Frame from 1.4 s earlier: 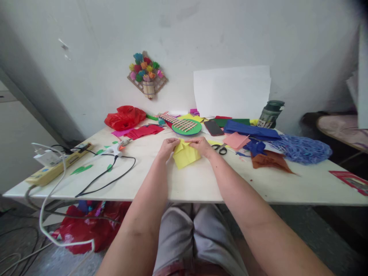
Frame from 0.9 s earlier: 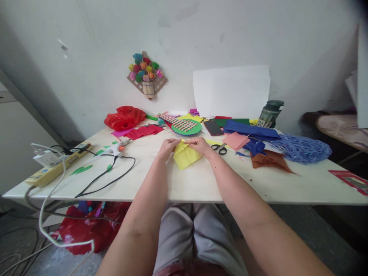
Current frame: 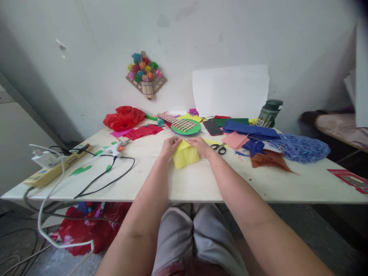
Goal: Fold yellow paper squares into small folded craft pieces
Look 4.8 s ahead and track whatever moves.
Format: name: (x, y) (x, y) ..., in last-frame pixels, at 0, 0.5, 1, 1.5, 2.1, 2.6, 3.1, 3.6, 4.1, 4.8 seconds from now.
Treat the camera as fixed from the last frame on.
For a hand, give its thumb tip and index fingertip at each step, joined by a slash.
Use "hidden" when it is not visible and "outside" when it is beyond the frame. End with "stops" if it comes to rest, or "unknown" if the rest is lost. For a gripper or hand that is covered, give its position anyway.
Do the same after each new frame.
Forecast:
yellow folded paper square: (186, 155) (186, 155) (185, 156) (185, 154) (185, 156) (186, 155) (181, 143) stops
left hand: (181, 140)/(181, 143) (182, 141)/(182, 143) (184, 141)/(181, 143) (184, 141)/(181, 144) (184, 143)/(182, 144) (183, 142)/(180, 145) (171, 134)/(170, 140) (177, 137)/(176, 142) stops

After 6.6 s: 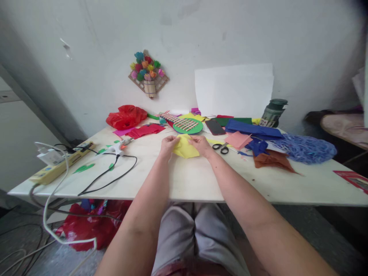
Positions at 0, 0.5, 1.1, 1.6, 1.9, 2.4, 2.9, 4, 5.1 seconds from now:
right hand: (187, 141)/(183, 137) (187, 141)/(183, 137) (189, 145)/(182, 141) (189, 145)/(182, 141) (188, 140)/(182, 138) (187, 141)/(187, 145) stops

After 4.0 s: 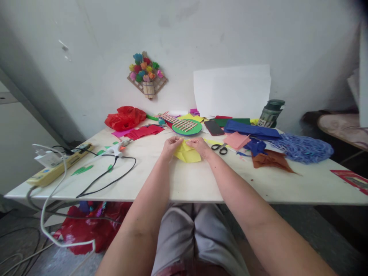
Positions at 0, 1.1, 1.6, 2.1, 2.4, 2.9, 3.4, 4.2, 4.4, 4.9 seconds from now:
yellow folded paper square: (186, 153) (187, 151) (185, 148) (181, 140) (182, 142) (183, 145) (185, 146) stops
left hand: (183, 140)/(182, 142) (183, 138)/(179, 142) (180, 137)/(177, 140) (171, 134)/(170, 138) (176, 138)/(175, 137) (181, 141)/(177, 142) (181, 142)/(178, 144) (180, 143)/(179, 142) stops
right hand: (187, 143)/(187, 146) (187, 143)/(187, 145) (191, 137)/(189, 141) (186, 141)/(188, 144) (189, 141)/(193, 143) (190, 142)/(191, 144) stops

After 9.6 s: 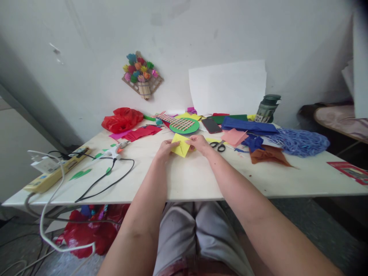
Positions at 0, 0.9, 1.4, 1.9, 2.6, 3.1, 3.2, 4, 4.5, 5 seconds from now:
right hand: (185, 142)/(187, 143) (188, 141)/(184, 132) (184, 148)/(177, 146) (179, 147)/(179, 146) (181, 146)/(183, 146) (182, 146)/(184, 146) (182, 146)/(184, 146) (183, 148)/(183, 138) (184, 146)/(186, 145) (184, 146)/(186, 145)

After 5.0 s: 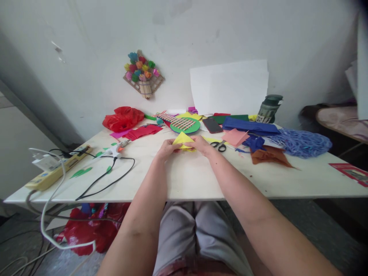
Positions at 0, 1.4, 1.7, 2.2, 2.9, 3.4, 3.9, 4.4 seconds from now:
right hand: (185, 145)/(187, 145) (185, 144)/(188, 145) (185, 142)/(187, 143) (187, 142)/(183, 138) (187, 140)/(184, 140) (185, 142)/(183, 137) (185, 143)/(187, 145) (185, 141)/(188, 144)

